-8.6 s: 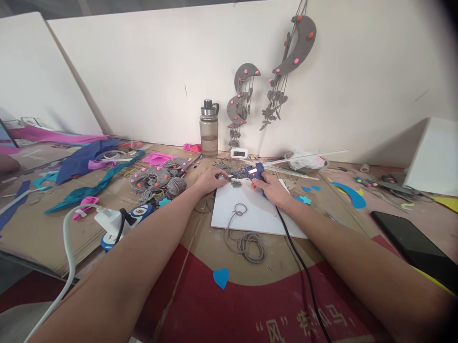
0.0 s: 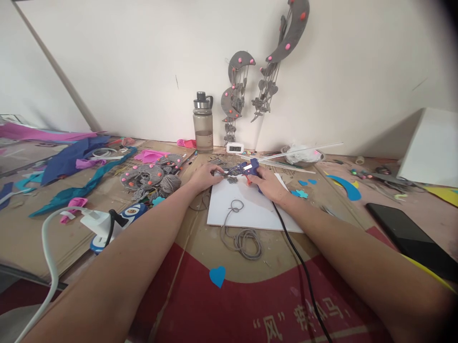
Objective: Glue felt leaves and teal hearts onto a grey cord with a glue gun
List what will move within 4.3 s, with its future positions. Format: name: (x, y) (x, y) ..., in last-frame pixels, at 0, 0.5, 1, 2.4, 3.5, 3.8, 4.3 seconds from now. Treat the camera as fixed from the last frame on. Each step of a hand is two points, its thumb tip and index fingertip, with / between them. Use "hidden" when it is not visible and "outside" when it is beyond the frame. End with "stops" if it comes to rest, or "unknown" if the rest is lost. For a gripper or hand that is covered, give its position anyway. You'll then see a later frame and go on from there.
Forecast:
blue hot glue gun: (250, 168) (261, 163) (262, 160) (278, 178) (274, 193) (274, 193) hidden
left hand: (221, 178)/(223, 174) (221, 178)/(221, 170) (221, 179)/(222, 170) (231, 195)/(227, 191) (223, 175)/(223, 178) (225, 180)/(225, 183) (224, 191)/(214, 198)
right hand: (249, 176)/(249, 179) (256, 168)/(254, 171) (257, 165)/(262, 174) (273, 176)/(275, 190) (235, 224)/(234, 230) (238, 212)/(235, 211) (252, 192)/(251, 194)

